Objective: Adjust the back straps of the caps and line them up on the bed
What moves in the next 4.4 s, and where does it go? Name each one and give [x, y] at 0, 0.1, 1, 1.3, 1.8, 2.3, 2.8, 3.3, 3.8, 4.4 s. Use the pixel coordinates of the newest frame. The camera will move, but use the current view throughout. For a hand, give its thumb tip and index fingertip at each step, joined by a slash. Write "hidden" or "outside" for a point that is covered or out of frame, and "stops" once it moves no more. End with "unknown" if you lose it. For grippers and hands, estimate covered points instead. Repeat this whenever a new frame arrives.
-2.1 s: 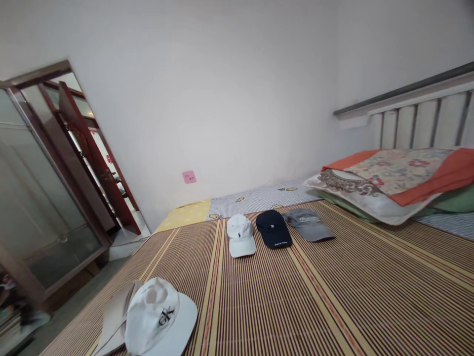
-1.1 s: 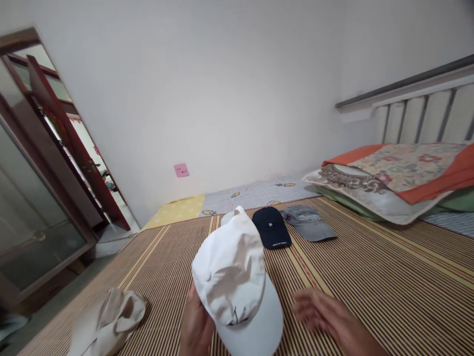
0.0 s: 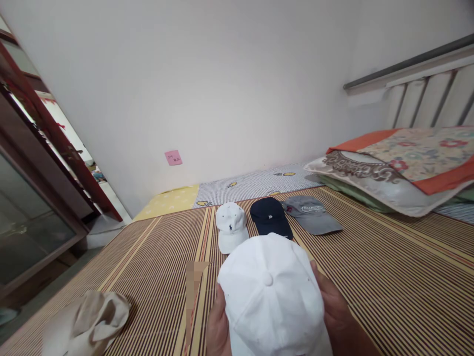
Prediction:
white CK baseball cap: [272, 295] [271, 295] [267, 305] [266, 308] [262, 309] [263, 311] [263, 316] [265, 316] [266, 316] [267, 319]
left hand: [222, 281]/[247, 271] [223, 278]/[240, 268] [234, 299]/[231, 308] [238, 308]/[240, 307] [242, 308]/[238, 315] [243, 311]/[244, 317] [235, 313]/[238, 323] [234, 312]/[237, 322] [236, 313]/[239, 323] [244, 306]/[244, 322]
right hand: [301, 256]/[274, 256] [299, 256]/[278, 248] [299, 286]/[287, 291] [287, 303]/[285, 304] [297, 337]/[278, 324] [286, 320]/[265, 285] [268, 309]/[271, 321] [270, 310]/[274, 324] [274, 314]/[276, 324] [263, 315]/[266, 332]

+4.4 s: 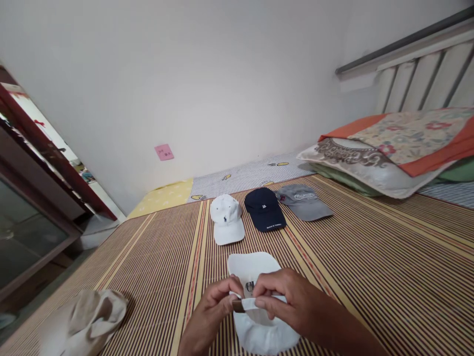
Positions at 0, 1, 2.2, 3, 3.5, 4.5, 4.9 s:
left hand: [236, 294]/[237, 309] [245, 290]/[244, 302] [255, 303]/[246, 309] [251, 302]/[248, 314] [248, 293]/[249, 304] [258, 315]/[253, 305] [246, 307]/[240, 301]
right hand: [255, 301]/[259, 317] [268, 303]/[266, 311] [267, 305]/[270, 312] [270, 308]/[270, 315] [267, 304]/[268, 313] [266, 306]/[267, 314] [281, 302]/[273, 293]

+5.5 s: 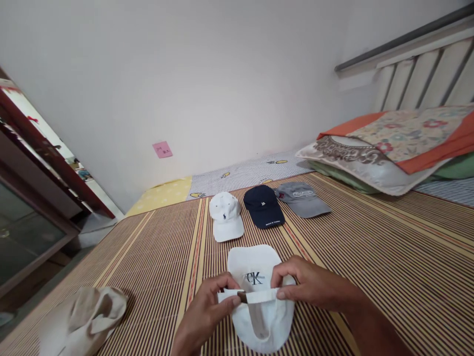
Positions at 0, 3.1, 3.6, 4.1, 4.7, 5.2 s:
white CK baseball cap: [259, 297] [267, 285] [266, 286] [265, 286] [267, 287] [262, 287]
left hand: [243, 297]/[238, 302] [241, 267]/[254, 250] [211, 262]/[240, 243] [203, 265]/[237, 245] unknown

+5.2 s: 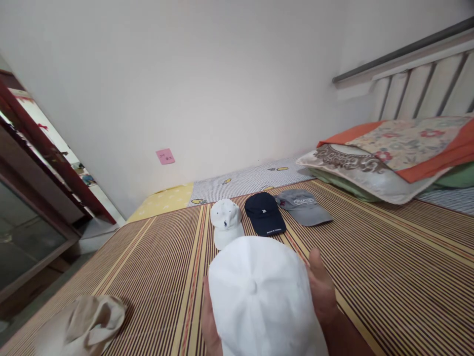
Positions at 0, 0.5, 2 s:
white CK baseball cap: [263, 299] [246, 297] [335, 252]
right hand: [306, 245]/[266, 250] [266, 254]/[260, 253] [367, 230]/[352, 227]

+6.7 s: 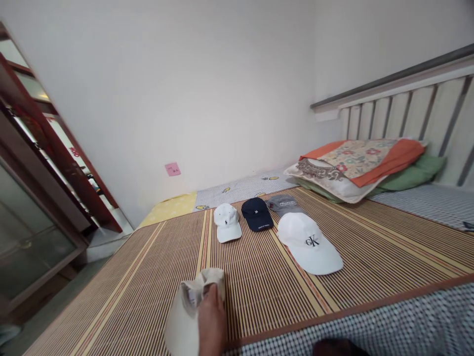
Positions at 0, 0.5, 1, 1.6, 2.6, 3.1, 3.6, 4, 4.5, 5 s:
beige baseball cap: [190, 309] [240, 307] [236, 309] [252, 277] [254, 270] [254, 269] [257, 266] [258, 265] [255, 241] [247, 254]
left hand: [216, 293]/[219, 286] [228, 295]/[236, 278] [213, 300]/[224, 285] [227, 255]/[231, 254] [231, 254]/[231, 253] [232, 259]/[230, 247] unknown

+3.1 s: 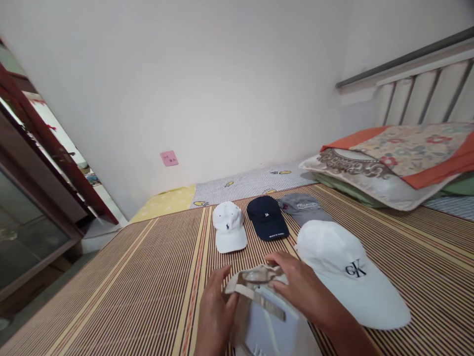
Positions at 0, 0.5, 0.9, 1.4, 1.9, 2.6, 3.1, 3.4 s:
beige baseball cap: [267, 311] [272, 308] [272, 307] [271, 271] [256, 289] [247, 304] [246, 308] [252, 312]
right hand: [276, 279]/[265, 265] [280, 269]/[277, 276] [276, 265]/[272, 273] [293, 240]/[293, 238] [297, 253]/[289, 266] [268, 299]/[273, 304] [259, 280]/[266, 285] [258, 297]/[260, 296]

